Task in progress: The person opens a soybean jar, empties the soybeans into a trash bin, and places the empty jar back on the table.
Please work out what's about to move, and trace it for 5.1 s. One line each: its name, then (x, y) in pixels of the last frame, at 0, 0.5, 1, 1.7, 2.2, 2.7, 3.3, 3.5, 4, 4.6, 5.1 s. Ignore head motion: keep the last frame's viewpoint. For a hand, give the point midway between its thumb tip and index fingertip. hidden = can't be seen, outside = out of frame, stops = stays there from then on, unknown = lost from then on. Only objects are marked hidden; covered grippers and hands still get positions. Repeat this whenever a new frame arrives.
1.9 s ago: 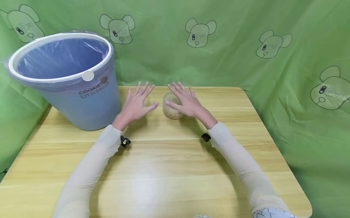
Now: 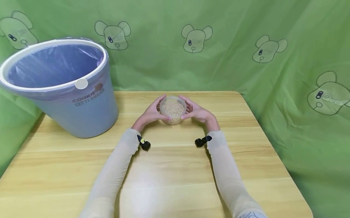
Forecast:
clear plastic soybean jar: (173, 112) (170, 111) (163, 97) (158, 96) (157, 97) (159, 103) (159, 103) (158, 102) (157, 91) (160, 100) (159, 102)
round translucent plastic lid: (173, 107) (170, 105) (162, 89) (157, 89) (156, 90) (157, 96) (158, 96) (157, 94) (155, 85) (158, 91) (157, 94)
left hand: (177, 107) (175, 105) (166, 90) (161, 89) (162, 89) (167, 96) (168, 95) (167, 93) (163, 83) (164, 91) (165, 89)
right hand: (189, 107) (187, 105) (181, 88) (170, 95) (168, 94) (168, 99) (168, 99) (167, 98) (167, 91) (170, 96) (169, 98)

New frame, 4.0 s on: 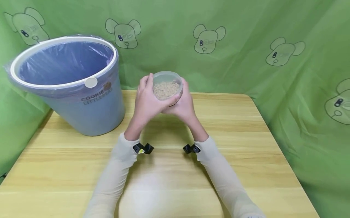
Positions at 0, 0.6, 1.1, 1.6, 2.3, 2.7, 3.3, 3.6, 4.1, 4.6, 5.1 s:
clear plastic soybean jar: (167, 92) (169, 102) (168, 104) (168, 102) (170, 98) (180, 91) (182, 91) (182, 91) (180, 93) (180, 92) (177, 86)
round translucent plastic lid: (166, 86) (169, 93) (169, 96) (168, 93) (147, 79) (143, 89) (149, 112) (147, 116) stops
left hand: (173, 84) (173, 92) (175, 91) (174, 88) (155, 76) (153, 86) (160, 110) (159, 113) (163, 108) (153, 76) (109, 69)
right hand: (177, 92) (179, 97) (179, 99) (177, 99) (182, 96) (192, 90) (194, 90) (194, 90) (192, 91) (192, 90) (189, 85)

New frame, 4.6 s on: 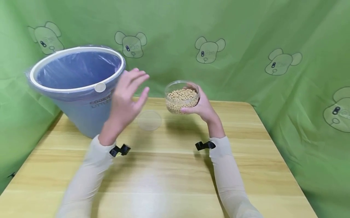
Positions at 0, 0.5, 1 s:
clear plastic soybean jar: (182, 98) (179, 92) (174, 63)
left hand: (156, 82) (117, 75) (116, 80)
right hand: (194, 97) (190, 91) (185, 62)

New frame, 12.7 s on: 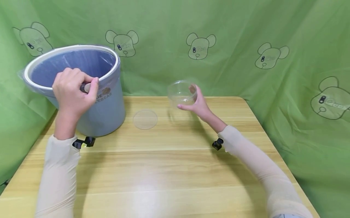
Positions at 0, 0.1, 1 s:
clear plastic soybean jar: (183, 96) (182, 99) (179, 112)
right hand: (194, 94) (193, 98) (191, 110)

